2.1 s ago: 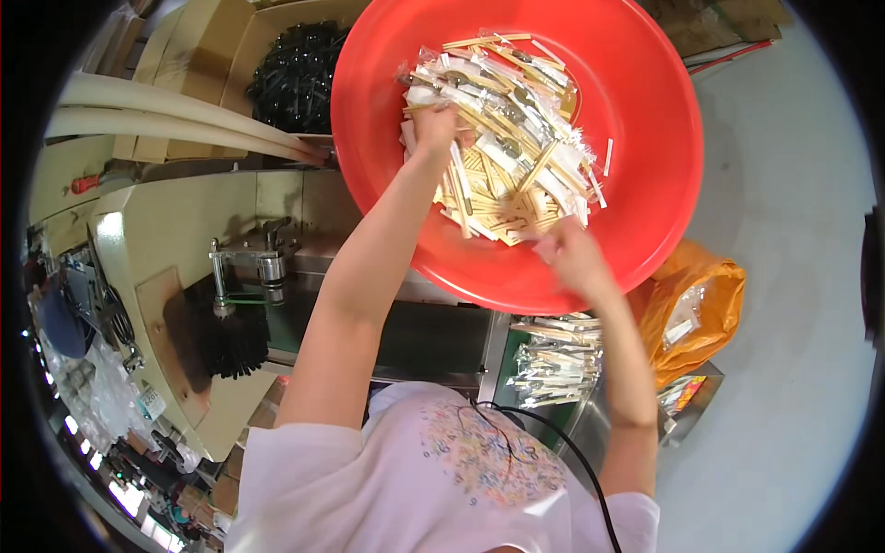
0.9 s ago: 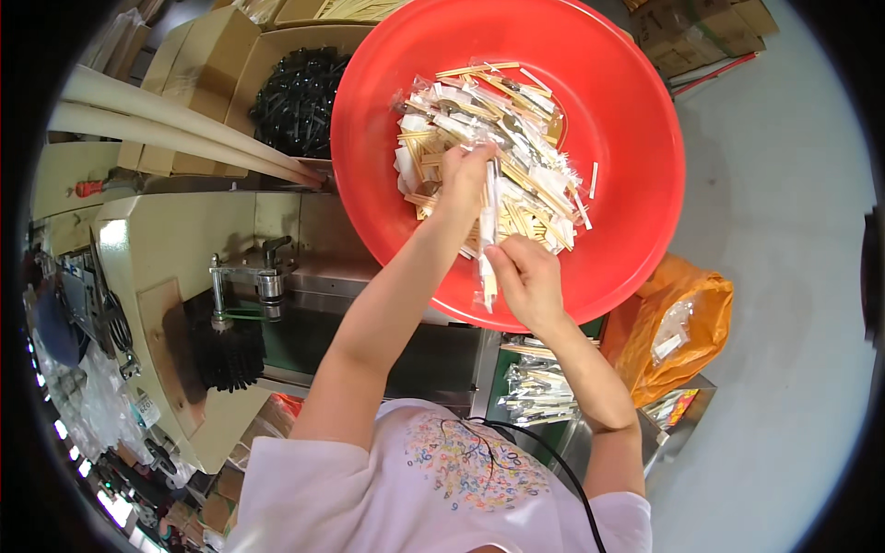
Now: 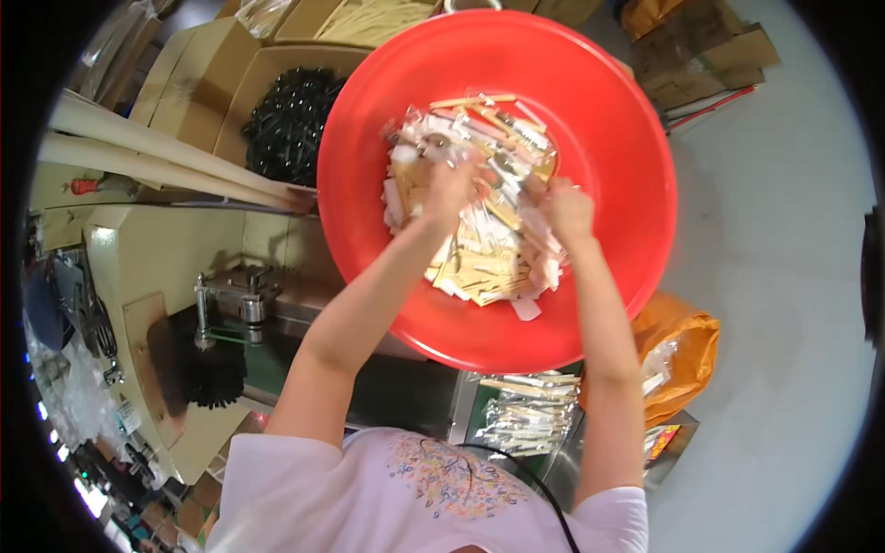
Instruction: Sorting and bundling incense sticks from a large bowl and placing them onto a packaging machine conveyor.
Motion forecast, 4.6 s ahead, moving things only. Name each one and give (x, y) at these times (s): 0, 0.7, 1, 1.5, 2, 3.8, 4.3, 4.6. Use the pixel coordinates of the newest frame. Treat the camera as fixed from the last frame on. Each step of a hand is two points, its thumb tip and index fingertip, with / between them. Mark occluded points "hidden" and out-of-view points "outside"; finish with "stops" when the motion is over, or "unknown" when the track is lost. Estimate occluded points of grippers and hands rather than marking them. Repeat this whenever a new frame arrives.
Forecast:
clear plastic cutlery wrapper: (454, 159) (425, 158) (456, 202) (530, 205) hidden (432, 143) (419, 142) (393, 189)
clear cutlery packet: (539, 228) (463, 189) hidden hidden hidden hidden hidden hidden
clear cutlery packet: hidden hidden (546, 250) (545, 236) (471, 270) hidden hidden hidden
clear cutlery packet: hidden hidden hidden hidden hidden (520, 120) (446, 209) hidden
left hand: (479, 153)/(483, 163) (434, 147)/(438, 149) (471, 210)/(458, 205) (553, 215)/(540, 203) (459, 179)/(461, 189) (471, 151)/(468, 156) (439, 149)/(443, 151) (450, 197)/(431, 196)
right hand: (545, 195)/(552, 194) (456, 378)/(463, 372) (555, 243)/(561, 236) (551, 233)/(557, 230) (473, 308)/(483, 319) (536, 141)/(542, 142) (533, 301)/(542, 302) (540, 165)/(544, 158)

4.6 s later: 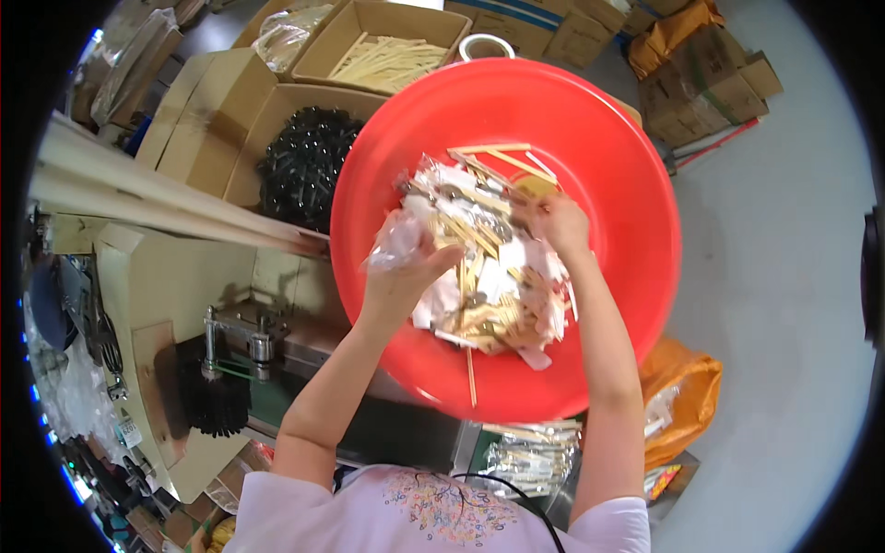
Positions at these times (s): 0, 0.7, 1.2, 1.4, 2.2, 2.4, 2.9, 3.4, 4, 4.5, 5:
clear plastic cutlery wrapper: (397, 242) (507, 183) (460, 196) (488, 194) (659, 400) hidden hidden hidden hidden hidden hidden
clear cutlery packet with napkin: (523, 214) (557, 256) (488, 400) (568, 396) hidden hidden hidden hidden hidden hidden hidden
dark plastic spoons: hidden hidden hidden hidden hidden hidden hidden hidden (446, 324) (429, 295) hidden
left hand: (454, 251)/(435, 250) (537, 188)/(535, 202) (487, 198)/(472, 195) (512, 205)/(501, 200) (626, 411)/(625, 396) (483, 301)/(479, 291) (438, 245)/(436, 236) (471, 303)/(472, 300) (364, 170)/(341, 147) (316, 293)/(308, 280) (361, 292)/(349, 268)
right hand: (544, 211)/(547, 203) (574, 306)/(577, 307) (538, 398)/(536, 409) (572, 386)/(562, 403) (656, 425)/(676, 421) (621, 378)/(637, 371) (690, 375)/(698, 368) (503, 312)/(511, 302) (456, 327)/(457, 317) (434, 295)/(433, 297) (307, 120)/(320, 107)

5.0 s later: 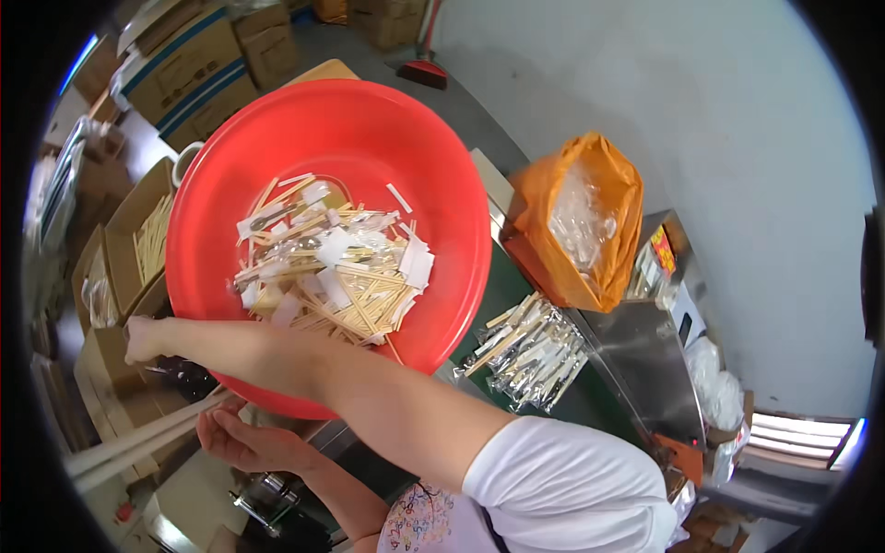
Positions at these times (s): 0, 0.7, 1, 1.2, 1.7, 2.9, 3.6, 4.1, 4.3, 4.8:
cutlery packet with white end: (278, 208) (278, 208) (278, 208) (278, 208) (278, 208) (278, 208) (293, 186) (277, 234) (309, 247) (261, 271)
left hand: (234, 387)/(219, 380) (330, 308)/(322, 302) (334, 286)/(325, 281) (329, 300)/(320, 294) (297, 294)/(288, 289) (313, 300)/(299, 276) (275, 207)/(271, 201) (256, 209)/(269, 204) (261, 208)/(282, 212) (277, 275)/(276, 269)
right hand: (151, 319)/(150, 303) (565, 278)/(561, 255) (553, 285)/(550, 273) (557, 280)/(554, 274) (613, 225)/(613, 219) (357, 209)/(363, 189) (363, 196)/(365, 170) (334, 271)/(342, 254) (361, 302)/(370, 295) (408, 270)/(407, 256)

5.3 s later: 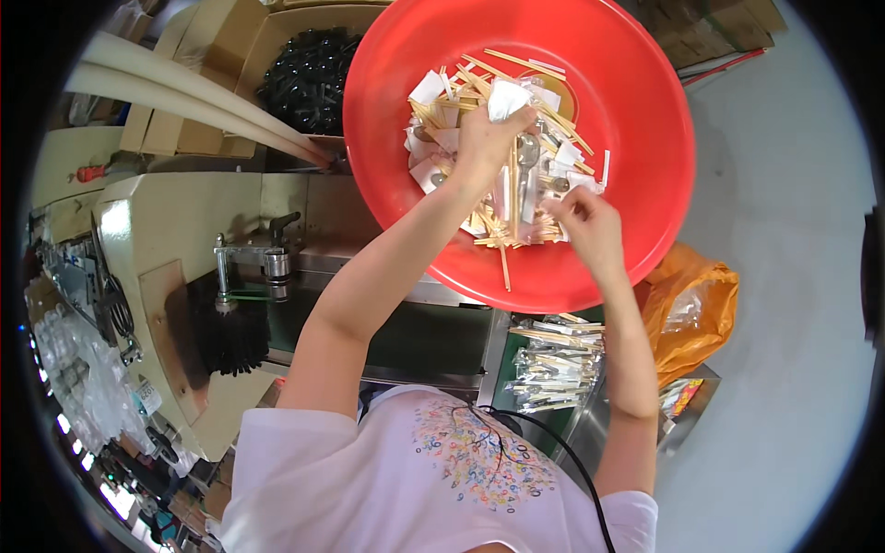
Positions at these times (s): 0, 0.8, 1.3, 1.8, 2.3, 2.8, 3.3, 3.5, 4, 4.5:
cutlery packet with white end: (507, 100) (473, 84) (548, 109) (508, 63) (447, 63) (486, 81) (535, 71) (522, 93) (520, 150) (558, 279)
clear cutlery packet: hidden (575, 212) (567, 202) (538, 142) (573, 238) hidden hidden hidden hidden hidden
left hand: (538, 114)/(533, 114) (510, 97)/(490, 87) (573, 138)/(560, 126) (543, 84)/(527, 89) (466, 74)/(453, 74) (498, 92)/(487, 86) (539, 86)/(527, 84) (518, 101)/(508, 94) (536, 175)/(535, 173) (576, 285)/(585, 273)
right hand: (539, 208)/(559, 213) (582, 191)/(582, 176) (577, 204)/(576, 206) (542, 185)/(560, 188) (568, 229)/(570, 223) (545, 128)/(552, 120) (562, 151)/(568, 149) (551, 192)/(561, 193) (595, 224)/(594, 230) (582, 264)/(582, 241)

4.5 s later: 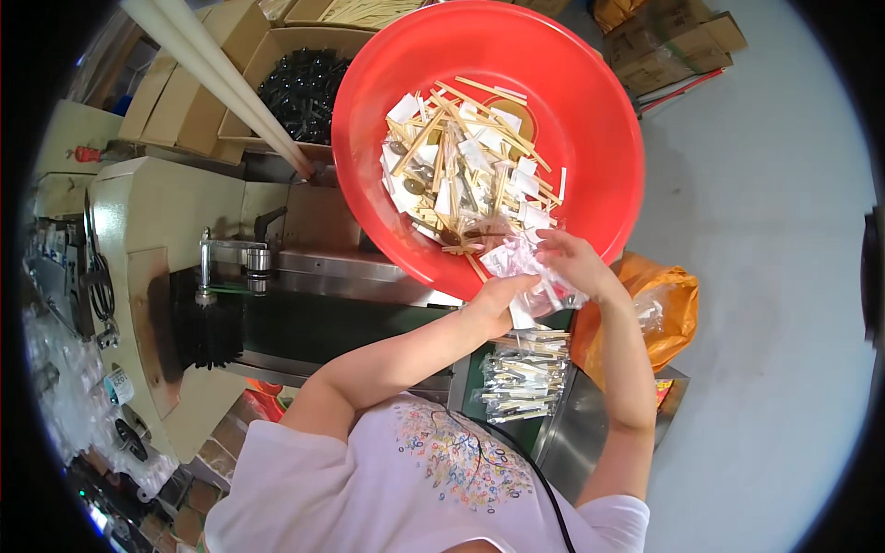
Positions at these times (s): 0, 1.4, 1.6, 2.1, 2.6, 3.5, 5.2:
dark plastic spoons: hidden hidden hidden (426, 211) (412, 148) hidden hidden
clear cutlery packet: hidden hidden hidden hidden hidden (482, 152) (486, 134)
left hand: (535, 279)/(543, 271) (419, 201)/(420, 193) (422, 202)/(421, 197) (319, 91)/(311, 73) (429, 154)/(425, 154) (484, 101)/(500, 117) (493, 135)/(496, 141)
right hand: (539, 260)/(538, 242) (551, 196)/(556, 194) (469, 195)/(481, 194) (430, 226)/(433, 220) (437, 192)/(442, 184) (502, 189)/(511, 193) (492, 212)/(507, 227)

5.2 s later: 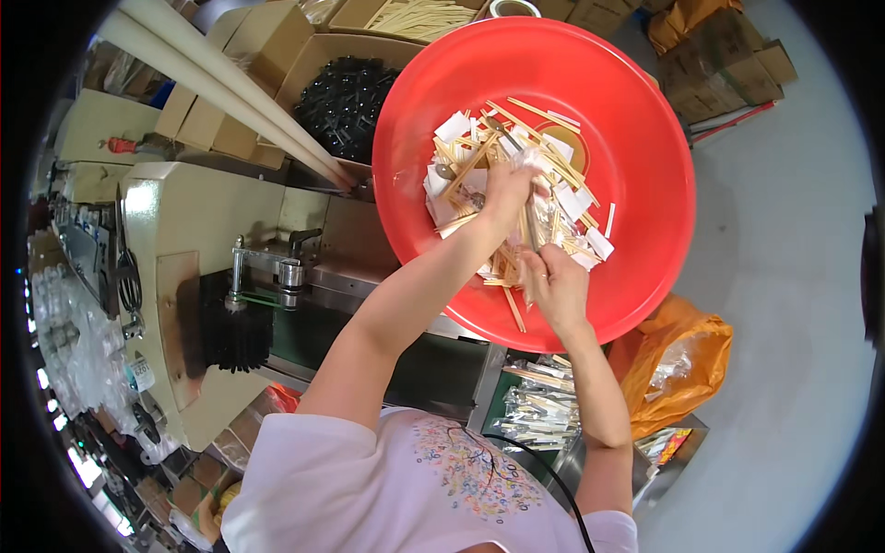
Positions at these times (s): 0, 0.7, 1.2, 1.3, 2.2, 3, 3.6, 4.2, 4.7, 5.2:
clear cutlery packet: (531, 163) (417, 140) (500, 170) (519, 172) (435, 98) (516, 169) (495, 167) (539, 152) (679, 279) (665, 362)
clear cutlery packet: hidden (532, 212) (532, 225) (526, 219) (450, 163) hidden hidden hidden hidden hidden
clear cutlery packet: hidden hidden hidden hidden hidden (550, 238) (496, 257) (592, 283) hidden hidden
left hand: (539, 166)/(541, 172) (450, 146)/(448, 139) (510, 174)/(508, 164) (535, 170)/(536, 167) (443, 97)/(442, 105) (533, 175)/(534, 177) (508, 164)/(508, 170) (554, 157)/(548, 140) (636, 237)/(639, 186) (519, 254)/(525, 246)
right hand: (530, 253)/(544, 269) (524, 184)/(533, 183) (522, 203)/(530, 199) (529, 203)/(541, 203) (504, 287)/(502, 280) (551, 251)/(543, 251) (502, 261)/(511, 275) (591, 258)/(601, 235) (676, 285)/(688, 270) (644, 359)/(654, 356)

